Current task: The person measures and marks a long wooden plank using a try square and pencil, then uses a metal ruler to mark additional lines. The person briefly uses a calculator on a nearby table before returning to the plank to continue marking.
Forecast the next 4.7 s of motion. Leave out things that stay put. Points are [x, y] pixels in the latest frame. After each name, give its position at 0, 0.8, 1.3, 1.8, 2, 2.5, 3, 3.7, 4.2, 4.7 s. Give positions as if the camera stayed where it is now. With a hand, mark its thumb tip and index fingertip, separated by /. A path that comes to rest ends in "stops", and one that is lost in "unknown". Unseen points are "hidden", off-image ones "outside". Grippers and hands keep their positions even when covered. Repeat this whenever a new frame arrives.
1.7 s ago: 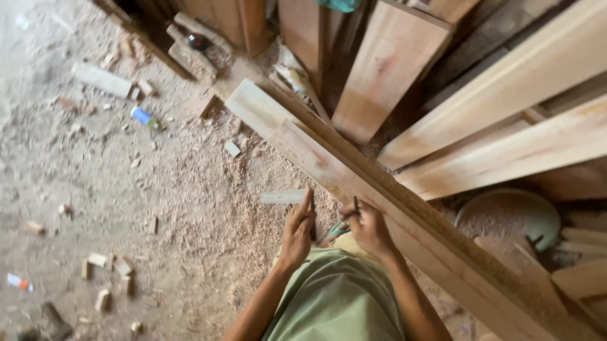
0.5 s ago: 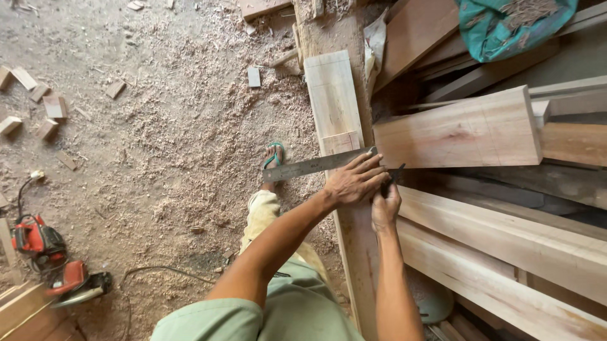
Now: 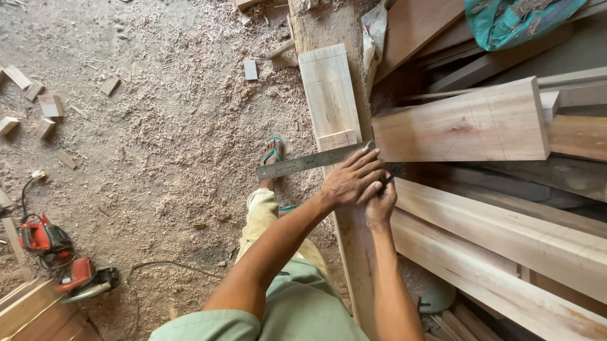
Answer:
metal try square with red handle: [318, 159] [318, 159] [312, 161] [318, 157] [318, 160] [321, 174] [320, 166] stops
dark pencil: [392, 176] [433, 176] [379, 134] [415, 128] [410, 159] [393, 189] [391, 184] [431, 189] [371, 149] [385, 144]
left hand: [380, 184]/[386, 170] [380, 185]/[382, 167] [380, 181]/[382, 168] [383, 181]/[384, 166] [383, 183]/[387, 164] [382, 203]/[387, 186] [382, 193]/[385, 178] [381, 191]/[383, 175] [371, 192]/[374, 179] [381, 192]/[390, 175]
right hand: [373, 179]/[377, 166] [426, 165]/[412, 166] [362, 133]/[364, 140] [402, 124]/[400, 137] [401, 159]/[393, 164] [379, 196]/[381, 184] [377, 188]/[380, 175] [425, 184]/[414, 178] [359, 144]/[360, 147] [370, 141]/[368, 148]

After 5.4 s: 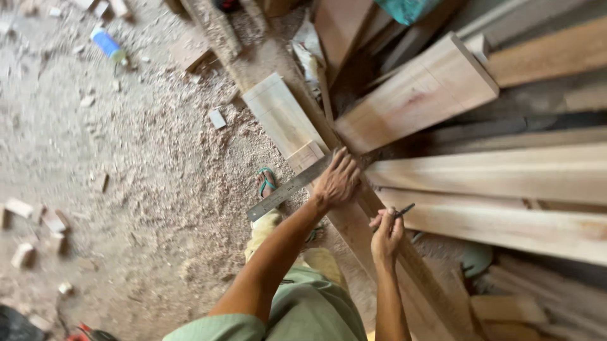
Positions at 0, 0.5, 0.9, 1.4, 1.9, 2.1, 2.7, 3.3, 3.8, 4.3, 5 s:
metal try square with red handle: [294, 186] [399, 249] outside outside [389, 293] [387, 299] [388, 309] [388, 308] [383, 301] [381, 298] [384, 304]
dark pencil: [396, 215] [397, 262] outside outside [357, 330] [354, 329] outside outside stops
left hand: [359, 180]/[355, 167] [413, 244]/[412, 239] outside [383, 340]/[384, 323] [406, 266]/[421, 256] [413, 278]/[424, 265] [420, 291]/[426, 273] [418, 288]/[426, 271] [417, 278]/[417, 264] [415, 275]/[415, 262] [420, 283]/[419, 266]
right hand: [390, 209]/[381, 212] [373, 258]/[386, 257] [364, 340]/outside outside [359, 328]/[349, 324] [353, 325]/[344, 326] outside outside outside outside outside

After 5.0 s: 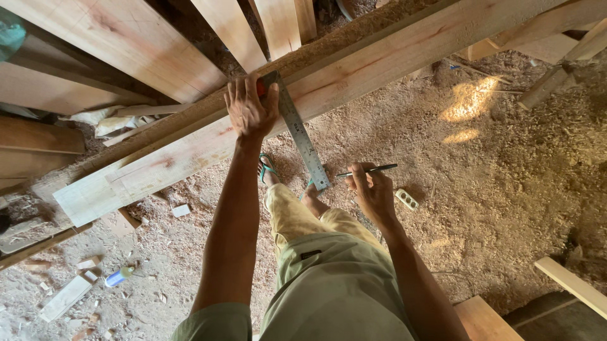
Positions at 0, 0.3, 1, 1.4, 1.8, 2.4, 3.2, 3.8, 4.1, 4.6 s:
metal try square with red handle: [299, 130] [298, 129] [298, 131] [297, 130] [297, 128] [303, 123] [304, 126] [315, 120] [326, 115] [327, 114]
dark pencil: [367, 170] [367, 170] [304, 99] [309, 109] [328, 100] [346, 104] [309, 92] [357, 122] [355, 104] [358, 103]
left hand: [274, 82]/[258, 78] [274, 82]/[259, 78] [272, 81]/[259, 78] [272, 81]/[259, 76] [274, 84]/[257, 76] [277, 83]/[264, 72] [277, 83]/[264, 72] [293, 79]/[277, 64] [303, 73]/[287, 59] [304, 72]/[288, 58]
right hand: [355, 168]/[350, 171] [356, 167]/[350, 171] [293, 96]/[293, 86] [298, 103]/[296, 95] [321, 94]/[316, 88] [339, 97]/[332, 87] [296, 84]/[297, 77] [348, 116]/[343, 104] [346, 98]/[343, 86] [351, 95]/[346, 85]

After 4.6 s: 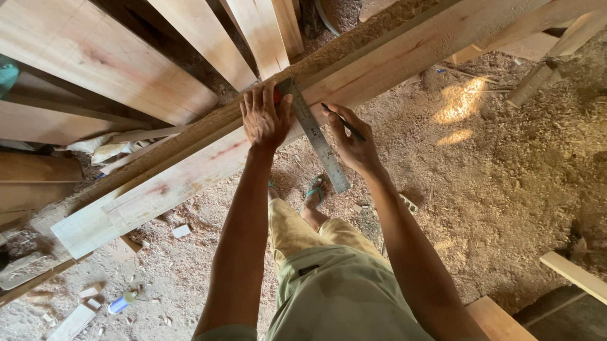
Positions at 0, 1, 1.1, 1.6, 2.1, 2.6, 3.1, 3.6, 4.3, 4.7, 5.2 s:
metal try square with red handle: [315, 134] [315, 135] [315, 134] [321, 130] [322, 131] [322, 132] [321, 131] [304, 113] [279, 99] [390, 40] outside
dark pencil: [343, 122] [363, 148] [362, 144] [365, 139] [366, 131] [354, 117] [331, 107] [401, 174] [464, 144] [587, 79] outside
left hand: [289, 95]/[273, 83] [290, 96]/[275, 83] [291, 94]/[275, 81] [297, 92]/[279, 78] [295, 92]/[279, 80] [296, 91]/[280, 81] [294, 89]/[280, 79] [248, 90]/[249, 96] [226, 88]/[228, 97] [364, 0]/[332, 11] outside
right hand: [335, 116]/[330, 105] [350, 141]/[345, 139] [351, 138]/[345, 134] [354, 131]/[349, 127] [355, 125]/[350, 120] [343, 111]/[337, 105] [318, 103]/[318, 97] [393, 166]/[389, 156] [460, 137]/[454, 131] [584, 70]/[576, 62] outside

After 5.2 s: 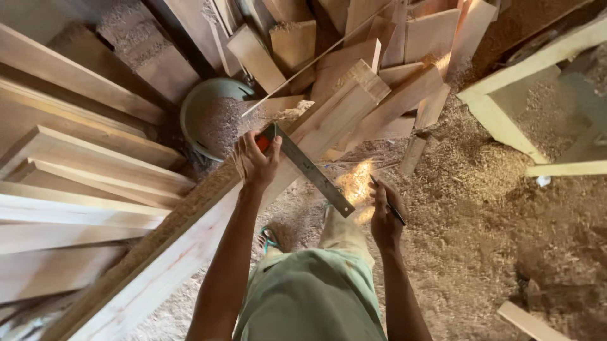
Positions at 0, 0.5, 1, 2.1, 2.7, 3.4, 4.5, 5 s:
metal try square with red handle: [309, 168] [343, 144] [344, 145] [345, 143] [345, 143] [349, 138] stops
dark pencil: [388, 201] [417, 133] [411, 125] [379, 110] [349, 117] [389, 99] [361, 100] [345, 112]
left hand: [279, 139]/[259, 134] [312, 114]/[292, 108] [312, 113]/[294, 108] [313, 112]/[294, 106] [313, 112]/[294, 107] [313, 113]/[299, 99] stops
right hand: [381, 192]/[379, 183] [408, 127]/[402, 121] [401, 118]/[394, 110] [370, 103]/[363, 98] [339, 115]/[334, 113] [380, 93]/[371, 90] [352, 98]/[345, 96] [344, 119]/[347, 125]

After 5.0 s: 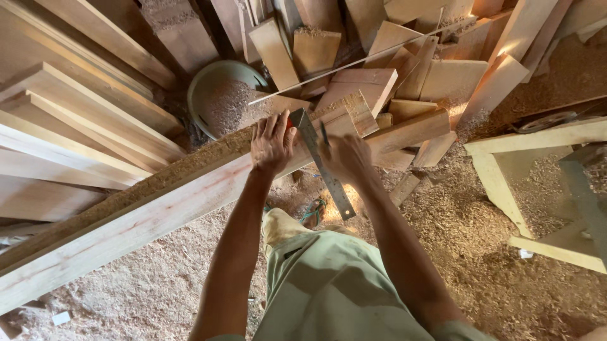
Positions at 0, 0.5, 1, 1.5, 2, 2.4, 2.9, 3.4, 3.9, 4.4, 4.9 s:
metal try square with red handle: [321, 162] [315, 156] [286, 190] [252, 136] [305, 83] [311, 103] [255, 182] [234, 157] [277, 131] [299, 109] [299, 111]
dark pencil: [324, 135] [370, 135] [316, 201] [270, 140] hidden hidden hidden [347, 200] [328, 160] [330, 145] [329, 144]
long wooden plank with reddish streaks: [185, 206] [185, 206] [185, 206] [184, 206] [167, 198] [177, 214] [174, 199] stops
left hand: [294, 128]/[285, 109] [280, 142]/[277, 126] [247, 216]/[227, 191] [150, 242]/[128, 205] [204, 203]/[176, 168] [174, 203]/[158, 199] [155, 206]/[205, 209] [278, 205]/[272, 197] [314, 189]/[304, 168] [300, 174]/[305, 144] [306, 176]/[305, 143]
right hand: [320, 142]/[324, 148] [359, 133]/[355, 134] [313, 204]/[306, 187] [269, 156]/[270, 136] [299, 115]/[300, 98] [293, 125]/[300, 107] [275, 200]/[278, 179] [333, 198]/[329, 188] [314, 170]/[304, 174] [312, 153]/[305, 156] [313, 153]/[307, 156]

